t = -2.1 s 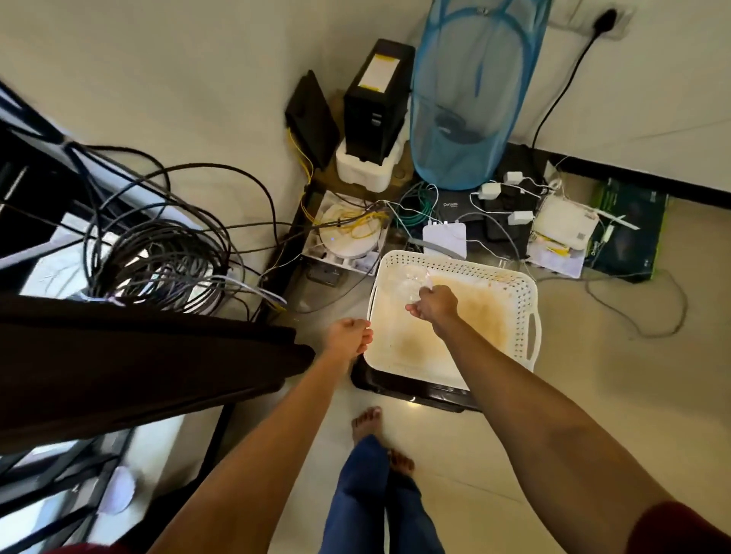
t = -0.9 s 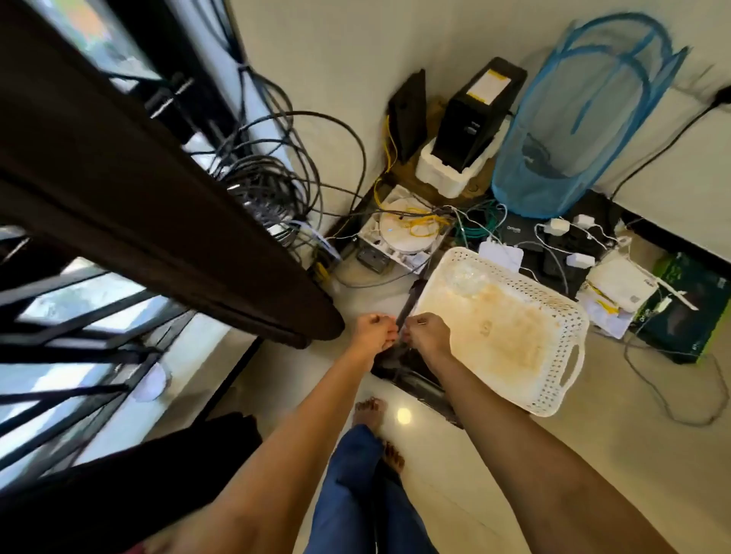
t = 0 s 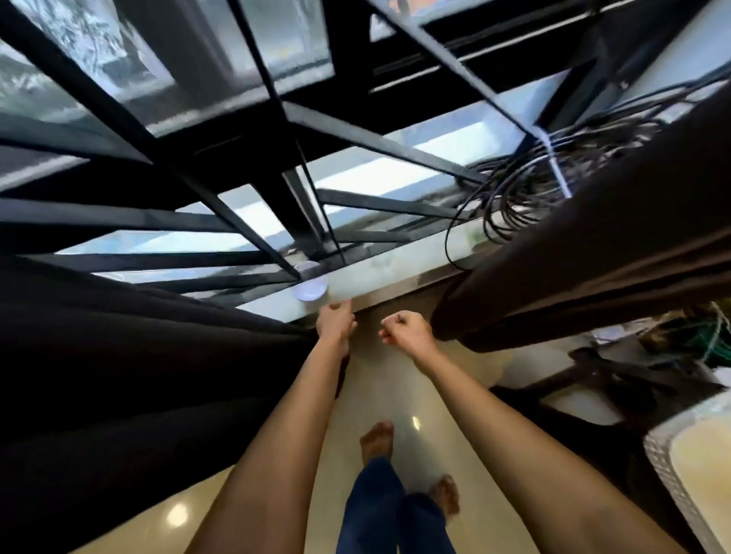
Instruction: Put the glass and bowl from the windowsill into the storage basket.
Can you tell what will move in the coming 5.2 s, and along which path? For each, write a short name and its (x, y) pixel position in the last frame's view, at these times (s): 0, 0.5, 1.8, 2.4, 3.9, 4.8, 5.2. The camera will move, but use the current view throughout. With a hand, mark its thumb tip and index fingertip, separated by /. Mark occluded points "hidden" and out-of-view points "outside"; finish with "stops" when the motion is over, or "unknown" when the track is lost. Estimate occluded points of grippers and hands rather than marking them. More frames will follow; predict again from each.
small white bowl: (308, 282) (308, 283) (549, 395) outside outside stops
left hand: (347, 300)/(347, 306) (315, 296)/(316, 302) (522, 406)/(510, 385) outside (596, 423)/(617, 432) (386, 289)/(393, 296) (381, 263)/(384, 275)
right hand: (385, 324)/(382, 329) (361, 309)/(358, 314) (575, 422)/(567, 435) outside (665, 413)/(656, 419) (409, 303)/(407, 308) (407, 292)/(405, 295)

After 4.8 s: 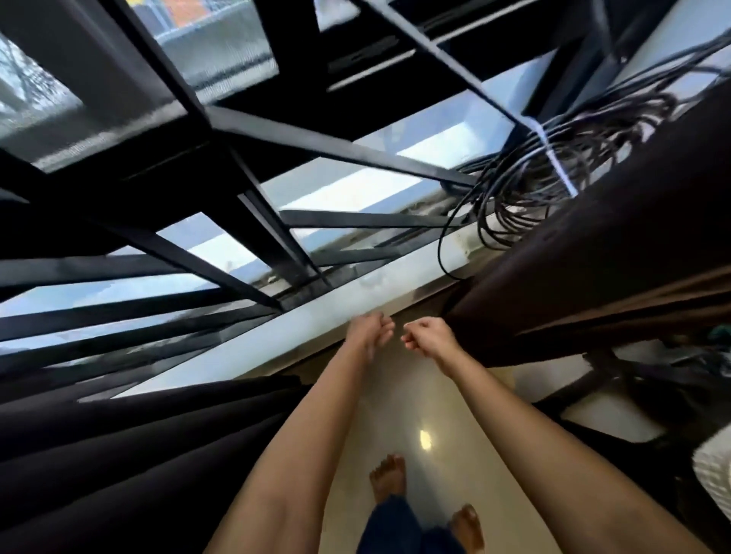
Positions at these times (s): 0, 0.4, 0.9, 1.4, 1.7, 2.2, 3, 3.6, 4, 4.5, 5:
clear cut-pattern glass: (363, 286) (363, 286) (363, 286) (433, 378) (583, 447) outside outside outside outside hidden hidden
dark brown curtain: (617, 251) (617, 251) (617, 251) (617, 251) (617, 251) (617, 251) (617, 251) (617, 251) (617, 251) outside outside
left hand: (379, 313)/(387, 320) (372, 284)/(376, 295) (371, 291)/(361, 287) (418, 382)/(416, 373) (558, 455)/(549, 438) outside outside outside (723, 488)/outside (425, 412)/(434, 416) (348, 361)/(359, 361)
right hand: (406, 327)/(404, 333) (403, 313)/(401, 317) (418, 323)/(419, 328) (486, 383)/(482, 396) (608, 437)/(613, 469) outside outside outside outside (508, 346)/(476, 305) (576, 287)/(594, 235)

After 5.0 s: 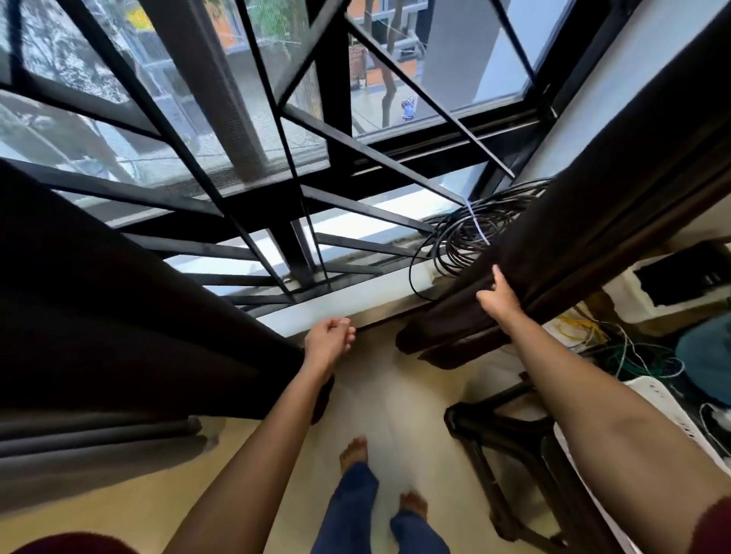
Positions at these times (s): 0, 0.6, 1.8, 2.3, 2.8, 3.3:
dark brown curtain: (594, 200) (605, 224) (350, 448) stops
dark brown curtain: (120, 314) (120, 314) (159, 277) (177, 224) (11, 270) outside
tied grey curtain: (91, 451) (91, 451) (91, 451) (91, 451) (91, 451) outside
left hand: (343, 321)/(349, 324) (342, 375)/(349, 374) (91, 532)/(106, 522) (60, 484)/(78, 476) outside outside
right hand: (479, 297)/(494, 269) (447, 337)/(454, 306) (232, 362)/(223, 298) (238, 338)/(238, 283) (119, 423)/(118, 378) (64, 469)/(81, 414)

